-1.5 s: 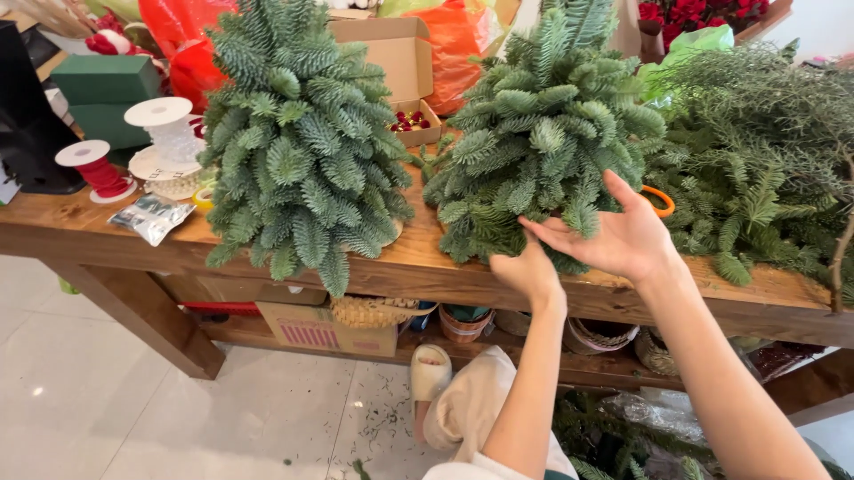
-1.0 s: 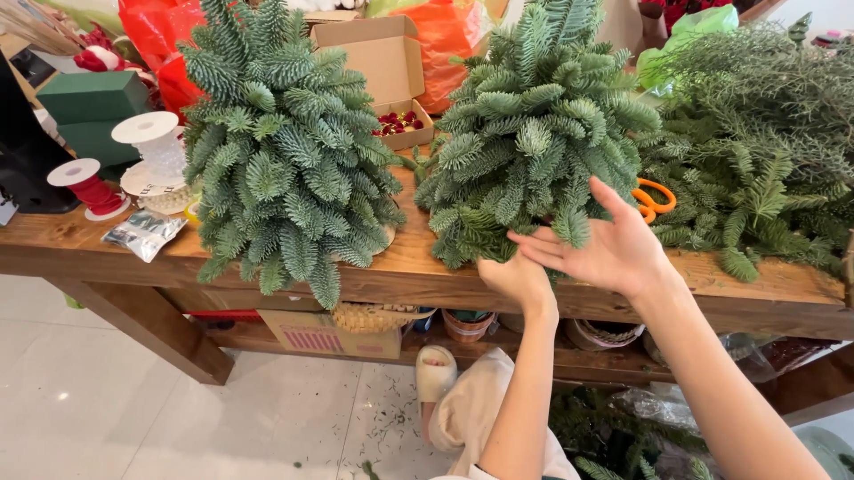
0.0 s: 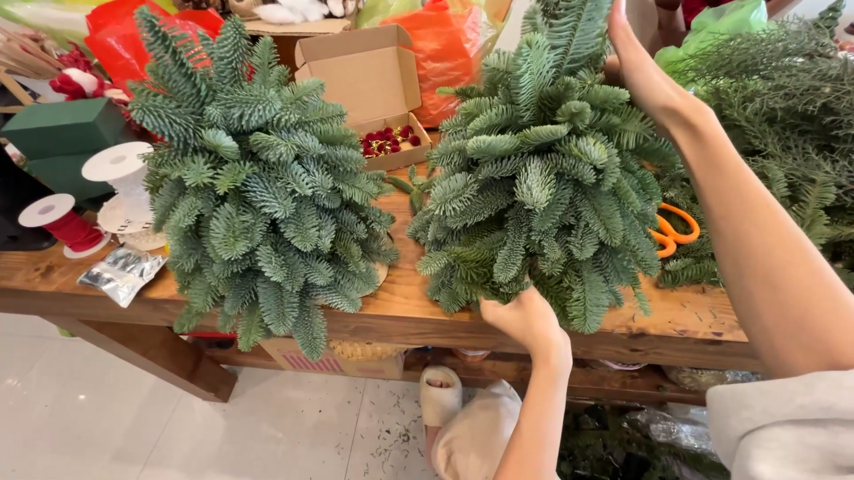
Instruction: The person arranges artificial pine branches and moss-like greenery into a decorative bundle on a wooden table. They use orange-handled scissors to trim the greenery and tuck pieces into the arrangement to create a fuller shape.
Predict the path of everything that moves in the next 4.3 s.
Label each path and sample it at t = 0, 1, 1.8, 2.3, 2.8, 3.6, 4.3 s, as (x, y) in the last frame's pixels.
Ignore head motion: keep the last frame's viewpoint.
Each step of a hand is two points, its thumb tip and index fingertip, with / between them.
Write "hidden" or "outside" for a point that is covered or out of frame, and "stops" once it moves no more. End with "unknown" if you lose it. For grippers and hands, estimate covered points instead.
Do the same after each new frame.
left hand: (523, 277)/(485, 261) (537, 274)/(493, 284) (448, 257)/(429, 238) (479, 248)/(481, 251) (495, 255)/(478, 249) (440, 271)/(438, 258) (482, 276)/(487, 270)
right hand: (621, 1)/(621, 5) (616, 9)/(614, 18) (502, 353)/(490, 323) (474, 331)/(474, 280) (502, 351)/(493, 325) (514, 326)/(506, 292) (674, 227)/(668, 203)

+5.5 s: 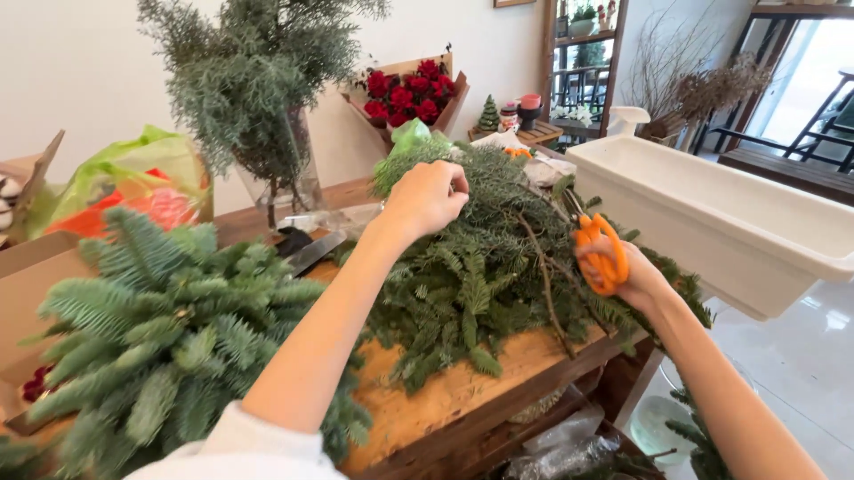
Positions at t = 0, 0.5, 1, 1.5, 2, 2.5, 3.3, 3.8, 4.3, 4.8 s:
orange-handled scissors: (595, 245) (555, 215) (556, 195) (514, 237) (509, 242) (493, 242) (465, 366) (388, 395) (388, 407) (388, 407)
large feathery cypress branch: (514, 207) (493, 197) (484, 201) (450, 244) (450, 247) (443, 253) (462, 291) stops
small feathery cypress sprig: hidden hidden hidden hidden hidden hidden (385, 340) outside outside outside
left hand: (461, 200)/(465, 203) (445, 192)/(451, 194) (443, 174)/(449, 174) (448, 231)/(442, 227) (435, 226)/(436, 242) (438, 232)/(436, 247) (375, 320)/(397, 312) outside outside outside
right hand: (577, 248)/(574, 236) (546, 226)/(548, 205) (547, 192)/(553, 176) (516, 250)/(504, 221) (519, 260)/(507, 228) (500, 251)/(493, 238) (454, 376)/(447, 342) (373, 410)/(381, 409) outside outside

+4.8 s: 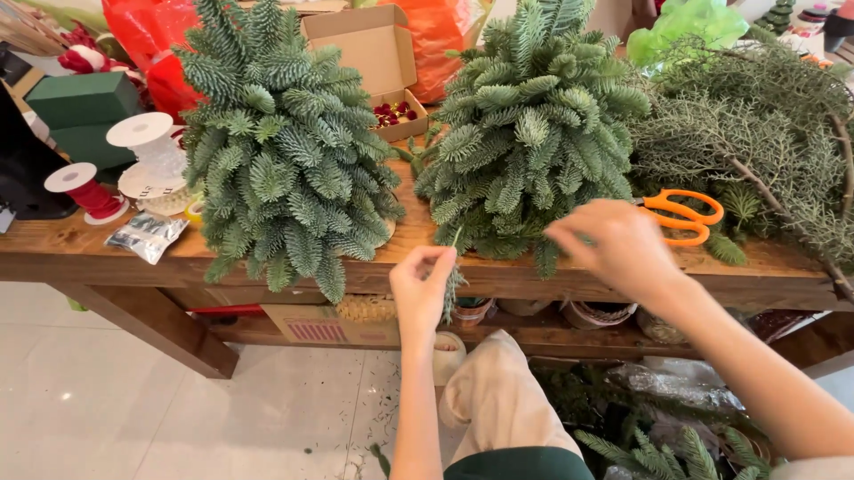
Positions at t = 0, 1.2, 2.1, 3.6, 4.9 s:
left hand: (456, 252)/(455, 250) (514, 181)/(514, 180) (524, 189)/(518, 188) (513, 185)/(515, 182) (516, 200)/(511, 171)
right hand: (549, 235)/(555, 232) (571, 179)/(523, 145) (569, 194)/(537, 159) (580, 200)/(561, 154) (623, 211)/(614, 164)

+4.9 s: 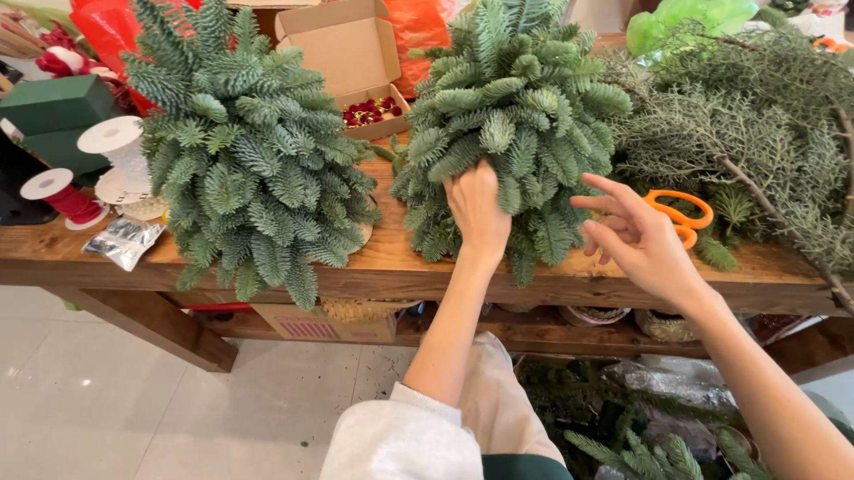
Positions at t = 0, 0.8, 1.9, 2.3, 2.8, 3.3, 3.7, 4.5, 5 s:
small feathery cypress sprig: hidden hidden hidden (481, 242) (467, 242) (477, 207) (460, 284) (462, 222) (462, 207)
left hand: (493, 205)/(487, 175) (487, 192)/(497, 193) (504, 189)/(474, 154) (479, 216)/(479, 188) (485, 233)/(475, 216) (488, 208)/(486, 194) (460, 240)/(466, 237) (471, 214)/(473, 211) (466, 201)/(468, 200)
right hand: (591, 226)/(582, 175) (619, 235)/(614, 189) (646, 249)/(645, 200) (629, 266)/(615, 227) (553, 218)/(511, 187) (556, 210)/(516, 175) (507, 231)/(488, 221) (498, 206)/(504, 194) (498, 202)/(503, 186)

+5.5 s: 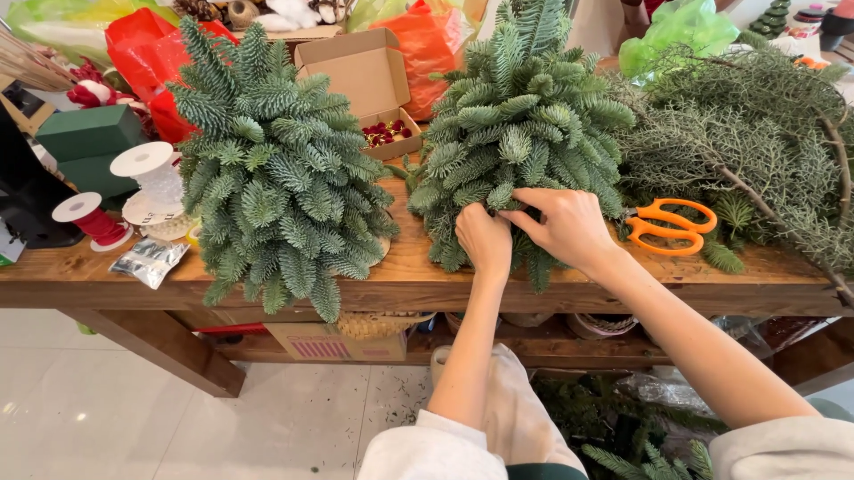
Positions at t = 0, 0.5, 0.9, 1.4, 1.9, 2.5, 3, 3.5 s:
left hand: (493, 216)/(495, 226) (508, 215)/(503, 228) (505, 218)/(483, 215) (504, 218)/(497, 222) (495, 216)/(501, 233) (498, 219)/(497, 229) (521, 227)/(480, 205) (484, 249)/(474, 234)
right hand: (513, 212)/(514, 196) (510, 219)/(509, 194) (509, 220)/(508, 193) (506, 228)/(511, 198) (623, 296)/(616, 276) (636, 308)/(623, 296) (649, 318)/(633, 306) (534, 281)/(528, 254)

